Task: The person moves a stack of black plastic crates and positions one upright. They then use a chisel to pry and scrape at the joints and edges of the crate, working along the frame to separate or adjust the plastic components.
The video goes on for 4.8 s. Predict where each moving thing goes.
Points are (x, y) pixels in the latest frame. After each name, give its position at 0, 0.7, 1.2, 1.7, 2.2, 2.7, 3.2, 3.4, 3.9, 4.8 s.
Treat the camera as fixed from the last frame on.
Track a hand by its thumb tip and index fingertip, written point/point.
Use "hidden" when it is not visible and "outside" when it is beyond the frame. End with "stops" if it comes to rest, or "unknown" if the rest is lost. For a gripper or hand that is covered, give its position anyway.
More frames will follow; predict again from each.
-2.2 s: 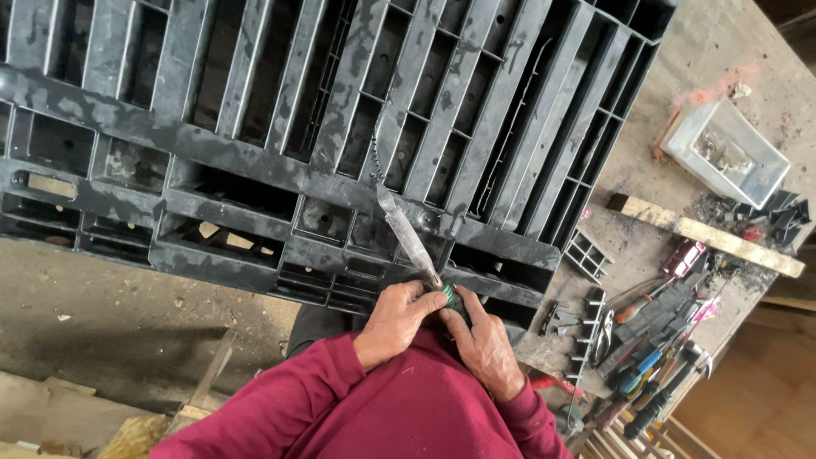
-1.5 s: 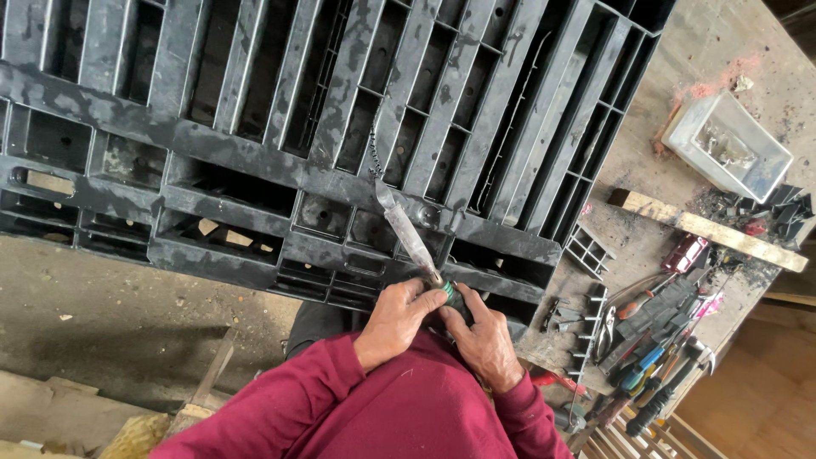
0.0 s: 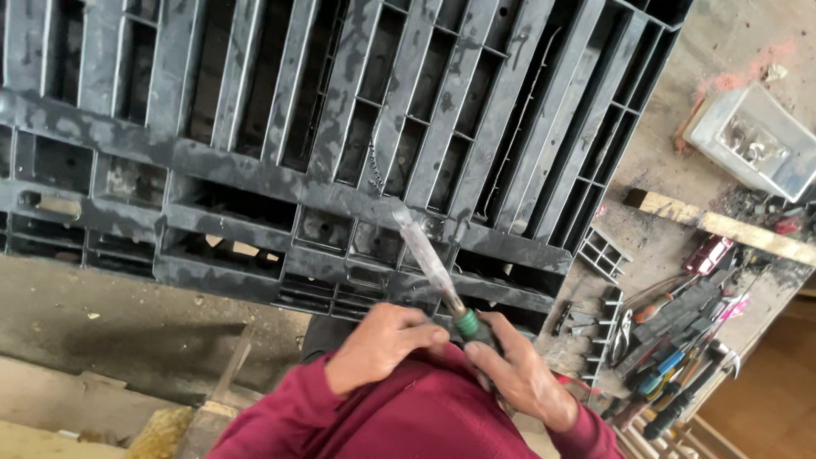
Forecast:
green-handled chisel-like soldering iron: (446, 288) (470, 282) (465, 264) (505, 266) (461, 273) (425, 273) (400, 275) (398, 272) (395, 262) (390, 255)
left hand: (439, 328)/(436, 338) (376, 236)/(369, 215) (357, 232)/(359, 214) (347, 237)/(348, 222) (341, 218)/(336, 201) (326, 212)/(321, 191) (315, 158)/(319, 135) (318, 131)/(324, 104) (302, 112)/(308, 91) (311, 114)/(320, 95)
right hand: (471, 344)/(469, 320) (501, 337)/(503, 328) (512, 354)/(501, 323) (575, 316)/(562, 291) (444, 340)/(446, 310) (423, 330)/(448, 291) (406, 334)/(428, 282) (398, 329)/(425, 278) (394, 320)/(425, 267) (390, 314)/(419, 263)

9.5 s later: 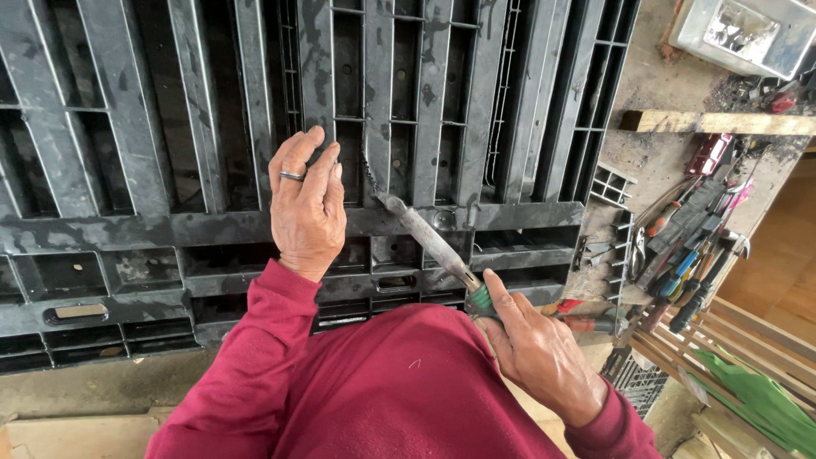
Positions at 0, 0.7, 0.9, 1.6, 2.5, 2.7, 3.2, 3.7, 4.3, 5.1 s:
green-handled chisel-like soldering iron: (462, 272) (465, 261) (468, 273) (446, 267) (457, 261) (456, 256) (454, 273) (472, 268) (486, 269) (487, 244)
left hand: (337, 168)/(336, 148) (342, 164)/(341, 144) (338, 164)/(339, 143) (330, 162)/(329, 142) (330, 160)/(327, 140) (330, 161)/(327, 140) (327, 180)/(322, 157) (366, 253)/(331, 227) (371, 250)/(338, 227) (364, 248)/(337, 224)
right hand: (482, 324)/(492, 270) (486, 316)/(496, 258) (487, 324)/(494, 267) (461, 321)/(476, 264) (475, 315)/(487, 254) (475, 313)/(487, 253) (479, 323)/(484, 269) (500, 312)/(497, 258) (520, 307)/(511, 255) (528, 287)/(515, 234)

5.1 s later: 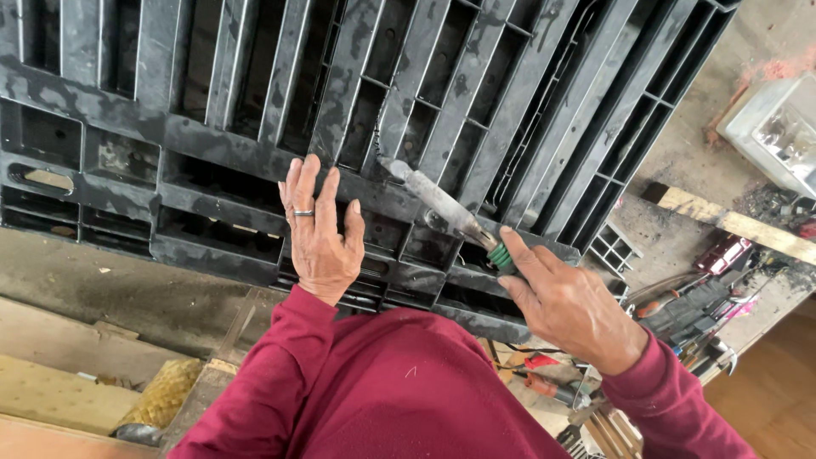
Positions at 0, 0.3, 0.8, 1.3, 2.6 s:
green-handled chisel-like soldering iron: (477, 233) (477, 231) (479, 233) (438, 297) (425, 292)
left hand: (355, 205)/(333, 171) (355, 202)/(333, 168) (356, 197)/(336, 162) (344, 168)/(334, 132) (341, 160)/(339, 125)
right hand: (505, 287)/(508, 231) (508, 283)/(509, 226) (510, 285)/(508, 225) (471, 339)/(446, 315) (461, 320)/(418, 353)

